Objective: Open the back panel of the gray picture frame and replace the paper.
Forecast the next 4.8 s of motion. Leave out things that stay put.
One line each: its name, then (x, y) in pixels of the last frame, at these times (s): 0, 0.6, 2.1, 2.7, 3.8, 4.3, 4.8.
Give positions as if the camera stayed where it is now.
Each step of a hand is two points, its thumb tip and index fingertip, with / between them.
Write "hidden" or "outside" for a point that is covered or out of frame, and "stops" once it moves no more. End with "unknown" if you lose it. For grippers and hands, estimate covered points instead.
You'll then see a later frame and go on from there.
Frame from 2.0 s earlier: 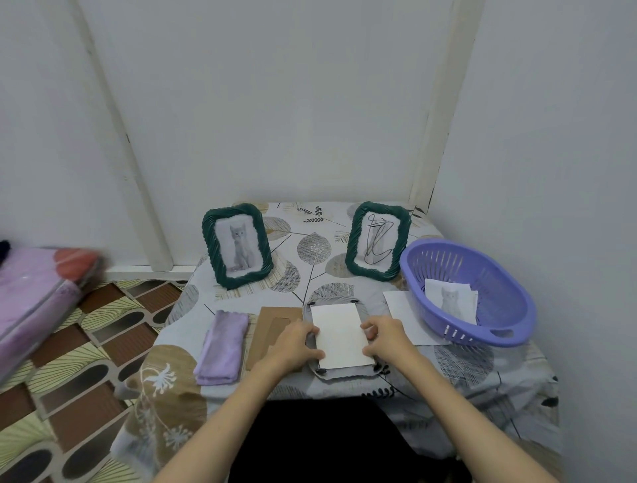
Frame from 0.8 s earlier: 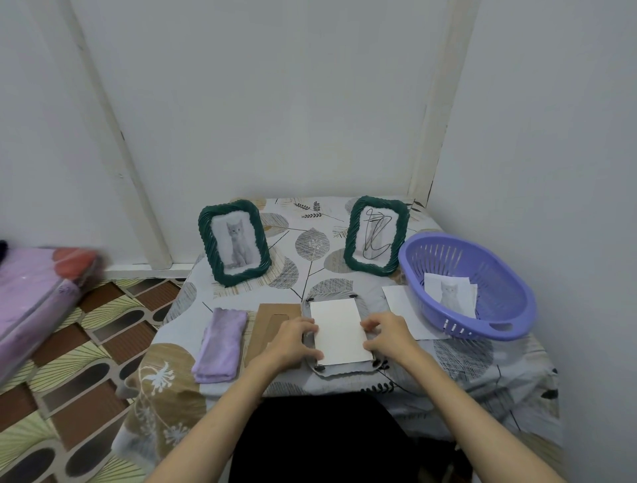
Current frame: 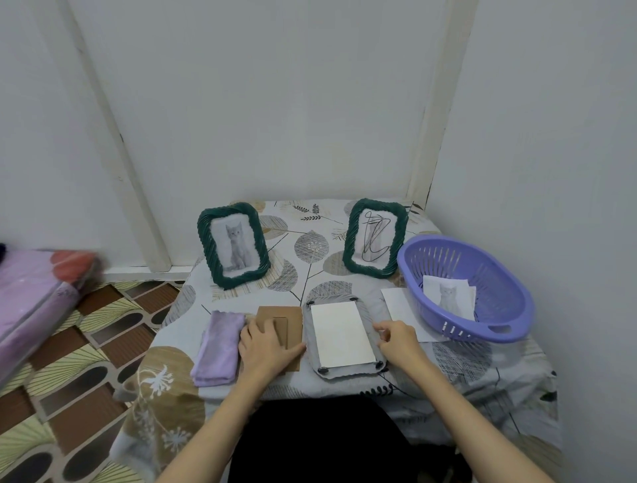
gray picture frame: (343, 338) (343, 338) (343, 338) (343, 338) (334, 337) (334, 339) (327, 342)
brown cardboard back panel: (276, 338) (275, 319) (332, 335) (331, 340) (333, 338) (334, 338) (322, 340)
left hand: (306, 340)/(271, 319) (285, 322)/(261, 316) (317, 357)/(307, 320) (316, 338)/(310, 337) (312, 330)/(307, 297) (311, 330)/(308, 299) (315, 331)/(302, 310)
right hand: (387, 341)/(380, 335) (387, 347)/(384, 352) (354, 346)/(348, 321) (349, 344)/(352, 340) (345, 337)/(346, 292) (345, 336)/(347, 301) (348, 333)/(365, 303)

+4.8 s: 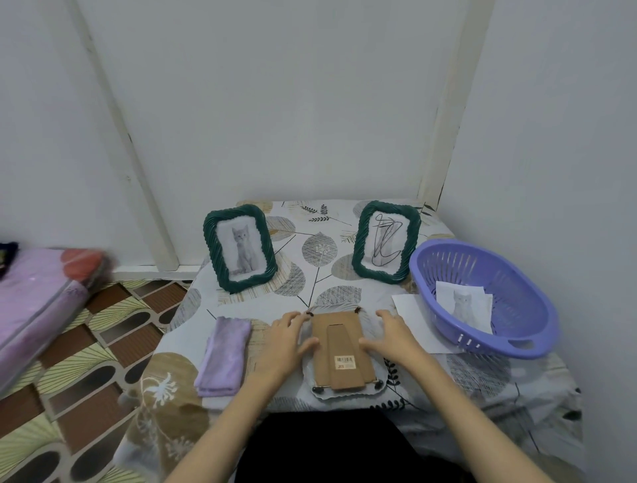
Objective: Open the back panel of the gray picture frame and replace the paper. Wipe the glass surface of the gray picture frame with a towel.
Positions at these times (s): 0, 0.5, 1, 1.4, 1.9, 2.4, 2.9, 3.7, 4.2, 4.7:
gray picture frame: (342, 353) (342, 353) (329, 352) (329, 353) (330, 352) (329, 351) (329, 349) (353, 325) (329, 351) (329, 351)
paper with flower print: hidden hidden hidden hidden hidden hidden hidden (348, 325) (330, 347) (328, 347)
left hand: (324, 339)/(310, 317) (311, 375)/(305, 353) (312, 378)/(308, 355) (305, 368)/(309, 356) (311, 377)/(309, 356) (313, 375)/(306, 354) (317, 381)/(299, 347) (322, 335)/(313, 323) (328, 388)/(307, 343) (229, 350)/(210, 353)
right hand: (357, 342)/(375, 310) (361, 370)/(355, 349) (357, 386)/(355, 364) (355, 386)/(357, 373) (357, 378)/(360, 377) (363, 370)/(359, 362) (359, 379)/(358, 364) (365, 320)/(366, 292) (346, 371)/(358, 342) (351, 371)/(362, 342)

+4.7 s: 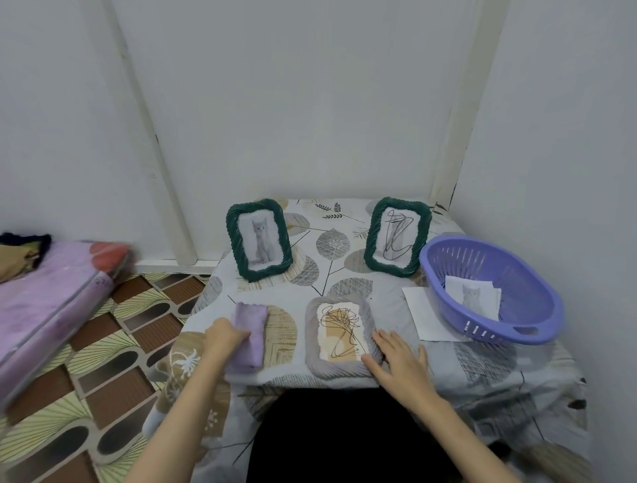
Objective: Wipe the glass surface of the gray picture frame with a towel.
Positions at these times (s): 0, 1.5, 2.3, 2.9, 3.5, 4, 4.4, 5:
folded purple towel: (248, 336) (331, 331) (335, 319) (344, 324) (350, 319) (355, 337) (368, 340) (369, 343)
left hand: (248, 332)/(230, 334) (313, 327)/(313, 309) stops
right hand: (361, 352)/(372, 328) (338, 344)/(330, 326) (324, 327)/(324, 318) (341, 334)/(338, 325) (346, 326)/(344, 322) (357, 351)/(344, 336) (366, 358)/(359, 343) (370, 354)/(362, 348)

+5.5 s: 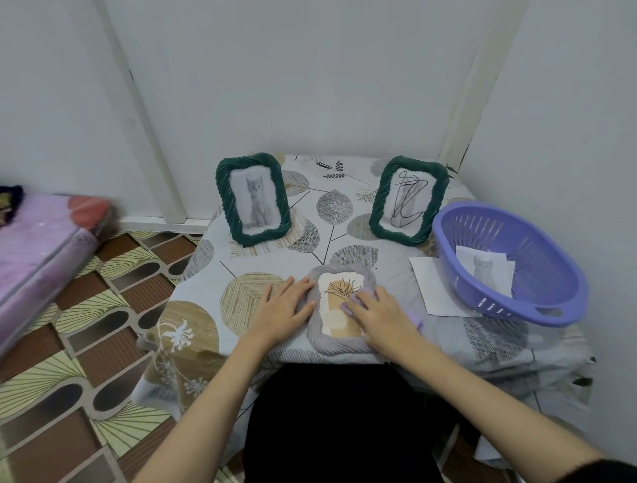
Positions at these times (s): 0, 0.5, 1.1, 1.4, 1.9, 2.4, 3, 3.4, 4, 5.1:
gray picture frame: (343, 308) (343, 308) (343, 308) (344, 308) (343, 308) (345, 307) (344, 308) (344, 308) (335, 311) (344, 267)
paper with flower print: (342, 305) (342, 305) (342, 305) (342, 305) (342, 305) (342, 305) (342, 305) (342, 305) (334, 306) (343, 268)
folded purple towel: (366, 306) (348, 305) (372, 319) (364, 321) (363, 327) (335, 309) (321, 283) (263, 299) (260, 305) (260, 305)
left hand: (315, 302)/(314, 281) (315, 301)/(315, 280) (316, 301)/(315, 279) (305, 295)/(314, 279) (312, 296)/(314, 279) (312, 296)/(314, 279) (316, 260)/(315, 276) (253, 279)/(246, 269) (308, 288)/(301, 265) (308, 266)/(306, 220)
right hand: (367, 329)/(351, 308) (342, 317)/(328, 300) (329, 327)/(320, 304) (366, 329)/(355, 323) (361, 337)/(350, 332) (329, 293)/(327, 284) (326, 289)/(332, 277) (359, 301)/(380, 301) (354, 291)/(369, 290) (368, 249)/(380, 202)

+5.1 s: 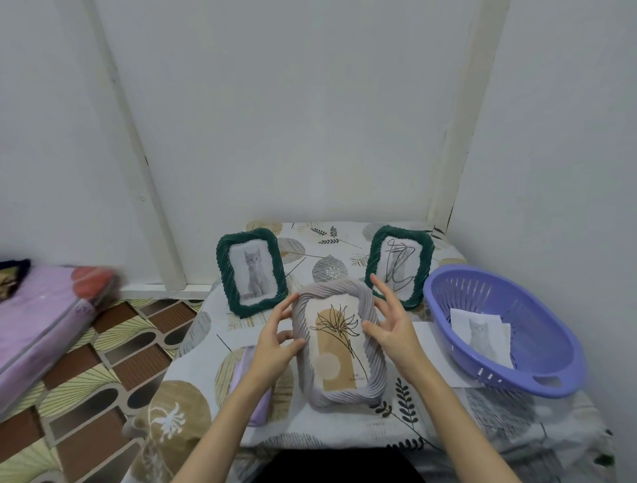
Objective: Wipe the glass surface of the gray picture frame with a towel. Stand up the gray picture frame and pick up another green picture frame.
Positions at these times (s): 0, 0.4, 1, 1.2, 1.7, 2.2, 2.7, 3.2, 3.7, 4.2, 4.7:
gray picture frame: (338, 343) (337, 288) (327, 257) (327, 260) (327, 264) stops
paper with flower print: (337, 342) (336, 288) (327, 258) (327, 261) (327, 264) stops
green picture frame with scribbled glass: (399, 266) (399, 266) (399, 266) (399, 266) (399, 266) (399, 266) (395, 270) (393, 269) (356, 302) (340, 362) (339, 371)
left hand: (303, 341)/(300, 295) (314, 292)/(308, 246) (307, 260)/(306, 225) (309, 270)/(303, 229) (307, 285)/(299, 244) (308, 286)/(294, 253) (364, 279)/(366, 253) (370, 268)/(361, 246) (348, 321)/(345, 290) (310, 310)/(294, 284) (312, 320)/(312, 302)
right hand: (361, 322)/(368, 276) (360, 276)/(358, 239) (347, 249)/(347, 220) (342, 256)/(348, 223) (349, 288)/(352, 245) (361, 287)/(362, 248) (424, 257)/(425, 232) (429, 248)/(426, 218) (355, 282)/(364, 267) (374, 319)/(366, 298) (360, 321)/(357, 304)

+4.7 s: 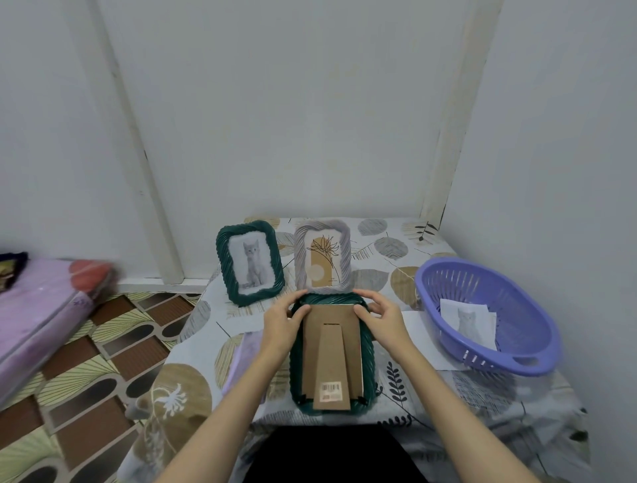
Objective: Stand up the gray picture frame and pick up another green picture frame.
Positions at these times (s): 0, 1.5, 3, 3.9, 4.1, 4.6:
green picture frame with scribbled glass: (332, 353) (334, 361) (336, 358) (340, 365) stops
brown cardboard back panel: (332, 354) (332, 358) (336, 357) (340, 352) (337, 353) (298, 344)
left hand: (307, 305)/(308, 288) (321, 334)/(315, 320) (326, 400)/(315, 387) (340, 374)/(328, 359) (338, 375)/(321, 339) (293, 367)/(280, 327)
right hand: (353, 305)/(350, 289) (356, 336)/(347, 324) (358, 394)/(360, 380) (341, 386)/(356, 376) (340, 388)/(352, 376) (379, 371)/(371, 359)

